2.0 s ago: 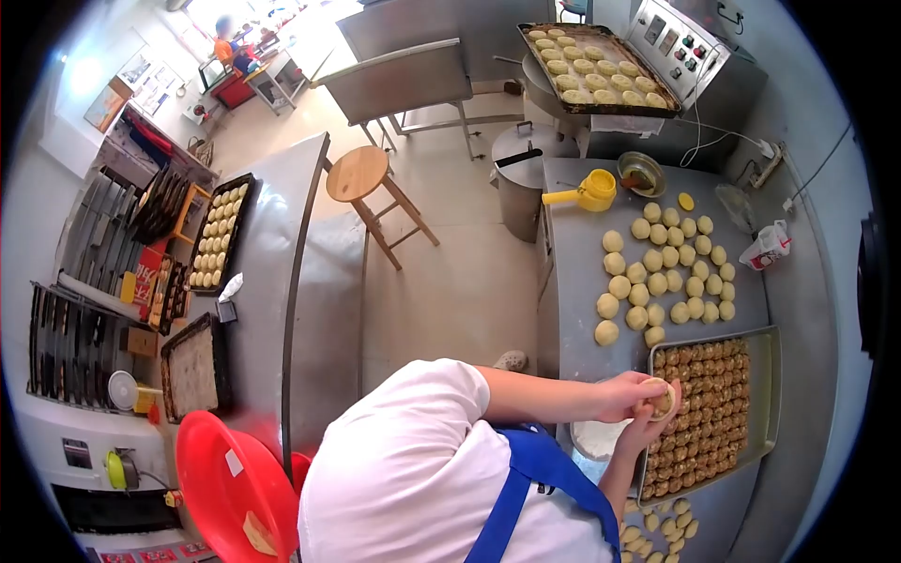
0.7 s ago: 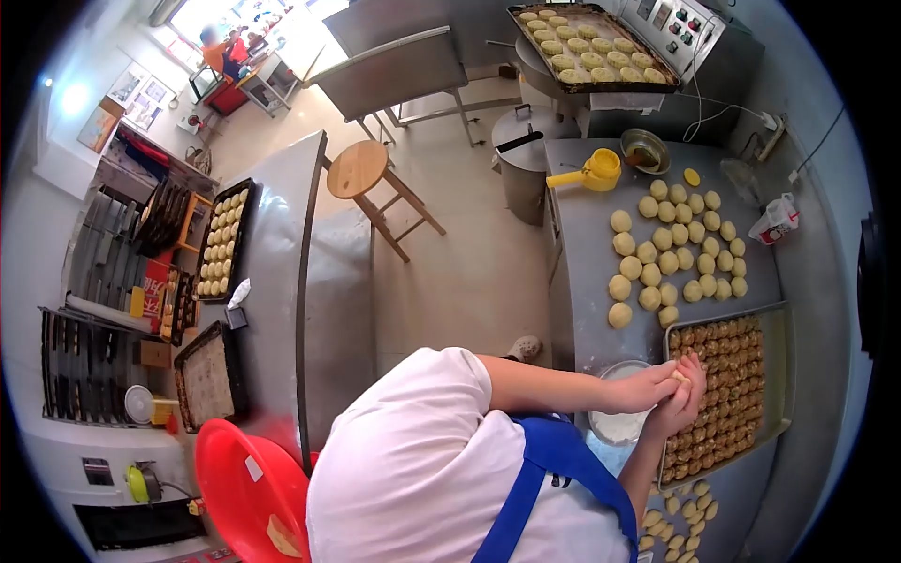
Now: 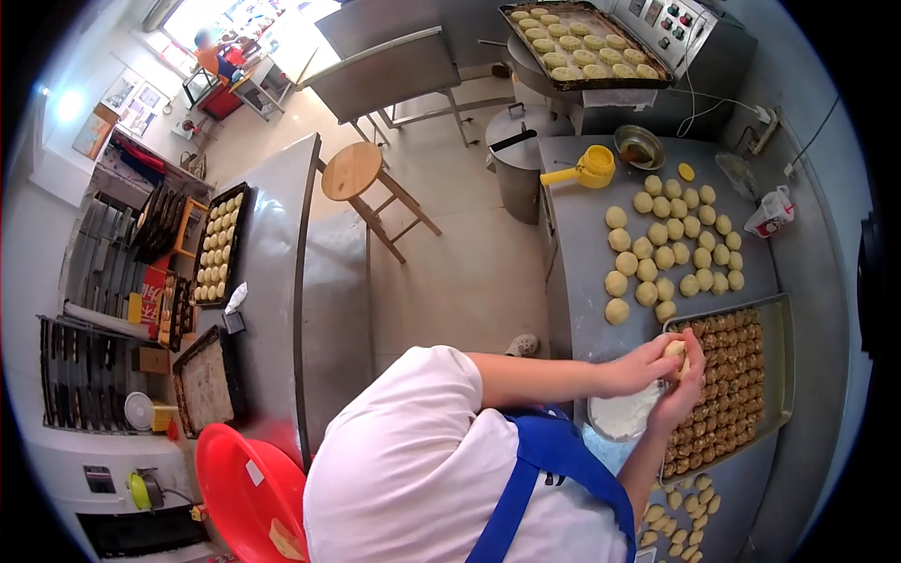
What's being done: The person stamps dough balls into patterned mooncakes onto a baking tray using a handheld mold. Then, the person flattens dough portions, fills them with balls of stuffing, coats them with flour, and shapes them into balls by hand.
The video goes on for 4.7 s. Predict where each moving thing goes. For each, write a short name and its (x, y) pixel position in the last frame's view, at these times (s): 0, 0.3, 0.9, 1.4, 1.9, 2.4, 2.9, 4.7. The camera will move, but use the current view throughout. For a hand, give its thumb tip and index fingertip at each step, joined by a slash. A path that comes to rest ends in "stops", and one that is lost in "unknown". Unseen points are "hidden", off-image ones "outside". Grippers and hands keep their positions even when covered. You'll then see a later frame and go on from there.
pale yellow dough ball: (677, 353) (684, 372) (663, 375) (647, 377) (620, 348) (619, 328) (617, 311) (617, 311)
left hand: (678, 363)/(686, 342) (677, 373)/(688, 346) (654, 329)/(667, 349) (642, 317)/(665, 361) (644, 313)/(653, 346) (671, 328)/(668, 343) (642, 339)/(644, 355) (693, 333)/(704, 358)
right hand: (698, 369)/(695, 342) (695, 378)/(690, 359) (637, 373)/(654, 342) (663, 367)/(653, 352) (643, 345)/(656, 328) (610, 414)/(637, 402) (639, 491)/(648, 499) (690, 387)/(706, 343)

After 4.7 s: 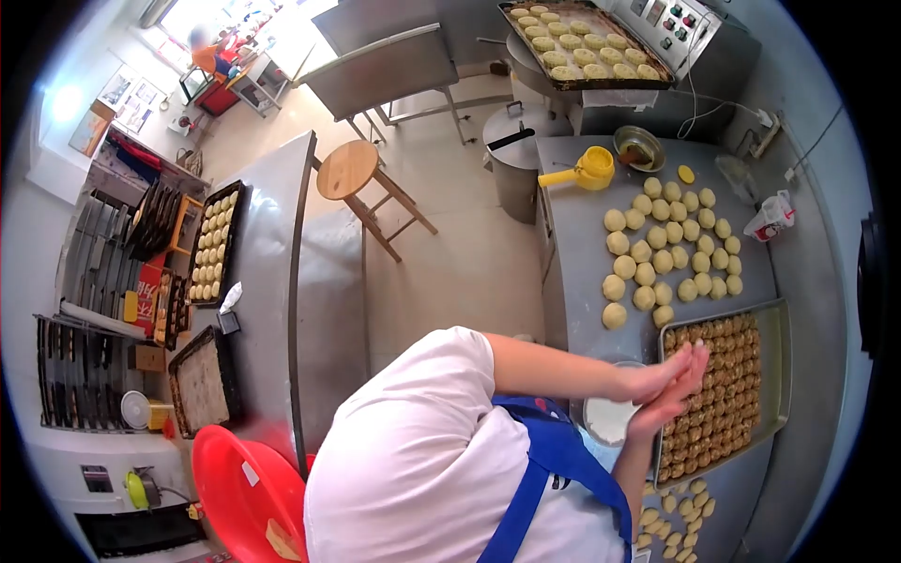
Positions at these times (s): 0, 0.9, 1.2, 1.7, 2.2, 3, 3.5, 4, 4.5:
pale yellow dough portion: hidden (680, 402) (659, 384) (658, 371) (634, 373) (652, 402) (662, 395) (668, 421) (674, 413)
brown stuffing ball: hidden hidden hidden (756, 320) (756, 338) (752, 372) (656, 407) (666, 424) hidden
left hand: (692, 345)/(702, 369) (690, 325)/(720, 369) (674, 369)/(675, 379) (676, 360)/(673, 368) (652, 357)/(650, 367) (669, 392)/(669, 396) (676, 391)/(681, 401) (685, 408)/(685, 421) (678, 398)/(687, 403)
right hand: (687, 400)/(704, 355) (681, 411)/(700, 403) (732, 373)/(728, 377) (757, 320)/(766, 318) (752, 315)/(758, 319) (769, 365)/(760, 359) (675, 396)/(686, 374) (676, 425)/(680, 393) (687, 414)/(689, 394)

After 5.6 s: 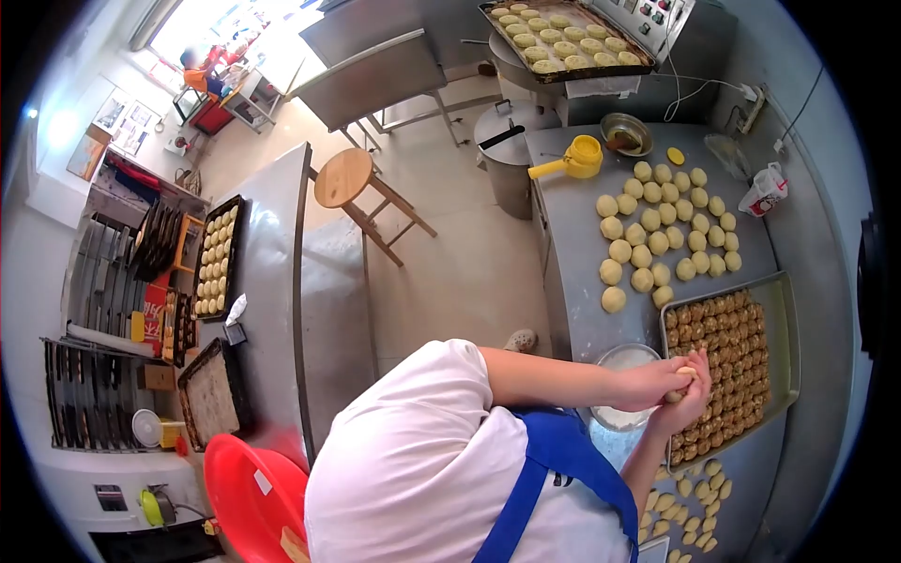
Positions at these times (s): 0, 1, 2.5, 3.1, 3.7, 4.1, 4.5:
pale yellow dough portion: (680, 381) (690, 370) (618, 356) (591, 245) stops
left hand: (692, 376)/(704, 371) (684, 371)/(696, 342) (644, 324)/(655, 343) (651, 319)/(652, 337) (665, 346)/(663, 340) (635, 286)/(645, 305) (646, 317)/(655, 340)
right hand: (692, 376)/(688, 353) (707, 382)/(708, 352) (635, 356)/(653, 332) (613, 394)/(637, 385) outside/(690, 554) (648, 462)/(649, 460) (614, 491)/(626, 496)

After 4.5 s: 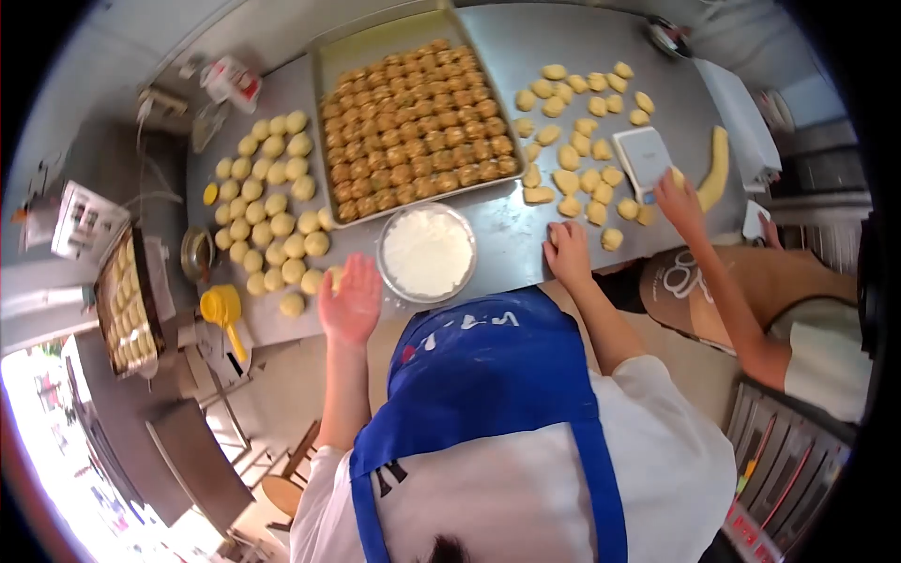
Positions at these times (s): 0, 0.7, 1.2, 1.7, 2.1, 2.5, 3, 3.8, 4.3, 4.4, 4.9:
pale yellow dough portion: (555, 236) (379, 294) (371, 286) (361, 253) (386, 190) (390, 219) (391, 186) (343, 259) (312, 273) (306, 279) (316, 290)
brown stuffing ball: hidden hidden hidden (453, 46) (453, 46) (438, 42) (390, 165) hidden hidden hidden hidden
left hand: (327, 275)/(350, 257) (348, 276)/(370, 257) (295, 261)/(344, 223) (287, 226)/(354, 189) (347, 177)/(372, 168) (365, 198)/(377, 193) (375, 174)/(393, 166) (320, 272)/(331, 249) (295, 300)/(296, 270) (293, 300)/(291, 271) (301, 307)/(303, 281)
right hand: (548, 244)/(555, 227) (372, 306)/(362, 292) (314, 285)/(299, 251) (346, 217)/(334, 207) (387, 89)/(396, 84) (437, 43)/(437, 33) (389, 166)/(372, 137) (330, 292)/(313, 267) (305, 273)/(293, 269) (299, 274)/(285, 274) (307, 282)/(290, 286)

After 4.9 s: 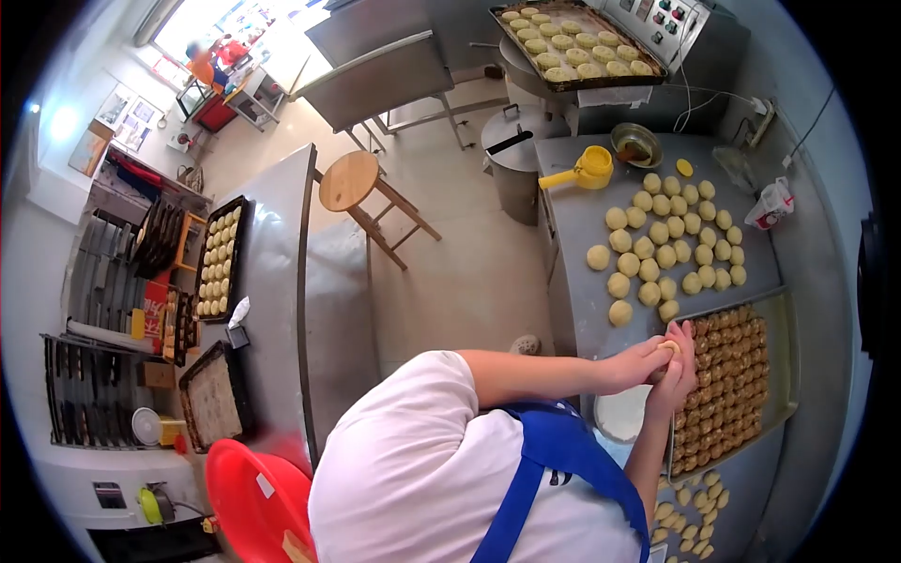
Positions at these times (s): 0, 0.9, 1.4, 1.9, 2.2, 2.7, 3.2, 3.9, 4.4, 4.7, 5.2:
pale yellow dough portion: (669, 350) (678, 357) (683, 362) (669, 356) (648, 318) (617, 268) (592, 232) stops
pale yellow dough portion: (626, 491) (626, 491) (626, 491) (626, 491) (626, 491) (626, 491) (626, 491) (620, 455) (647, 405) (651, 416) (652, 406)
left hand: (674, 352)/(683, 346) (681, 366)/(694, 341) (686, 371)/(698, 340) (679, 322)/(695, 340) (651, 328)/(668, 341) (619, 242)/(617, 234) (663, 391)/(653, 422) (642, 359)/(644, 375) (681, 394)/(677, 419) (702, 381)/(697, 420) (712, 359)/(708, 407)
right hand: (687, 356)/(679, 331) (686, 358)/(677, 344) (697, 366)/(690, 348) (678, 372)/(683, 336) (646, 366)/(651, 338) (628, 400)/(653, 385) (623, 442)/(643, 432) (622, 467)/(632, 461) (665, 425)/(680, 422) (674, 424)/(715, 407) (712, 391)/(710, 386)

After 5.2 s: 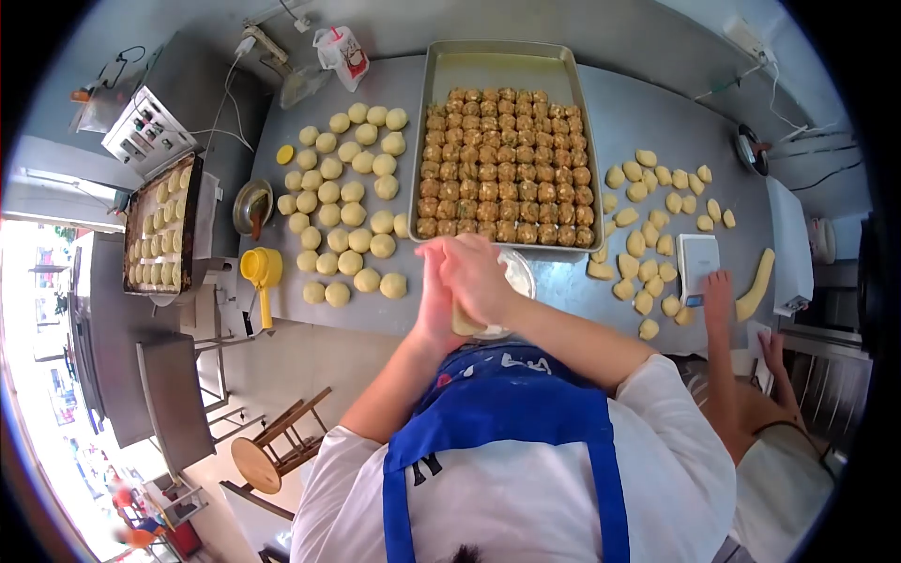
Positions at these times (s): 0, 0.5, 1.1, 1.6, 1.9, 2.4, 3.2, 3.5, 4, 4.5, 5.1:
pale yellow dough portion: (466, 315) (484, 239) (456, 236) (506, 246) (503, 272) (491, 257) (386, 293) (390, 304) (399, 299) (387, 327) (363, 297)
brown stuffing ball: (572, 111) (572, 111) (543, 83) (515, 244) (505, 274) (492, 278) hidden hidden hidden hidden hidden
left hand: (415, 246)/(486, 242) (446, 210)/(478, 204) (445, 210)/(451, 211) (493, 225)/(517, 226) (487, 259)/(510, 254) (470, 275)/(488, 251) (374, 326)/(371, 295) (364, 340)/(363, 307) (383, 338)/(367, 304) (325, 323)/(375, 292) (327, 290)/(345, 283)
right hand: (443, 268)/(442, 262) (503, 160)/(508, 156) (536, 87)/(546, 79) (505, 253)/(499, 214) (502, 289)/(497, 258) (482, 285)/(474, 249) (381, 311)/(361, 311) (374, 315)/(362, 316) (383, 321)/(359, 304) (379, 359)/(354, 321) (426, 317)/(417, 283)

